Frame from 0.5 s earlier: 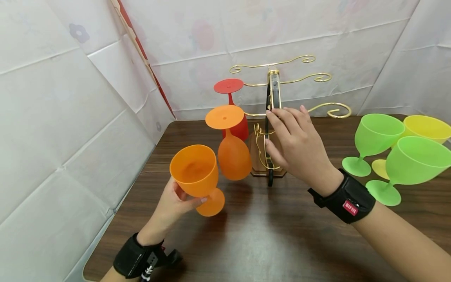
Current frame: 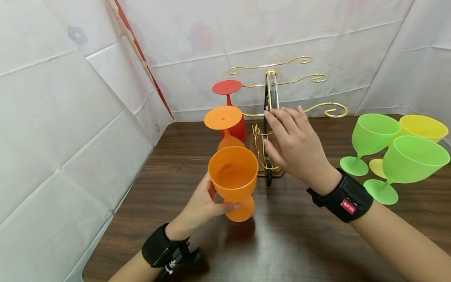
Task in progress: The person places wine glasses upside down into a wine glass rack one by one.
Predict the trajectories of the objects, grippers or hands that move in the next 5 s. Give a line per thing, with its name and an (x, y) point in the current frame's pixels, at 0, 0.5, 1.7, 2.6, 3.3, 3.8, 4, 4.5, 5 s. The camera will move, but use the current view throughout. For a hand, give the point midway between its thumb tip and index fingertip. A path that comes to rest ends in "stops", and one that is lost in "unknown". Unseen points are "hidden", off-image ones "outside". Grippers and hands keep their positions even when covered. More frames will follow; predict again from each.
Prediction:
orange plastic wine glass: (235, 182) (252, 180) (275, 185) (270, 198) (269, 186) (276, 179) (278, 174) (272, 174) (256, 173)
left hand: (230, 184) (247, 181) (255, 181) (255, 190) (256, 186) (254, 182) (256, 185) (261, 188) (247, 186)
right hand: (261, 125) (267, 129) (277, 184) (265, 215) (272, 181) (275, 182) (276, 181) (270, 186) (272, 163)

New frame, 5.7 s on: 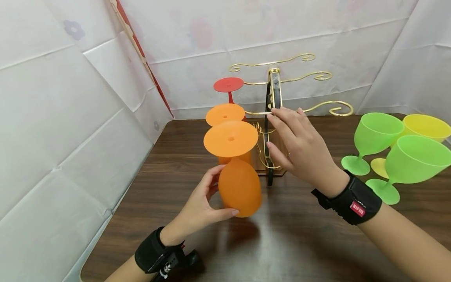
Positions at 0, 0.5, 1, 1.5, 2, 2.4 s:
orange plastic wine glass: (237, 175) (205, 173) (197, 157) (192, 131) (195, 115) (200, 107)
left hand: (227, 188) (196, 185) (188, 169) (183, 141) (187, 124) (192, 116)

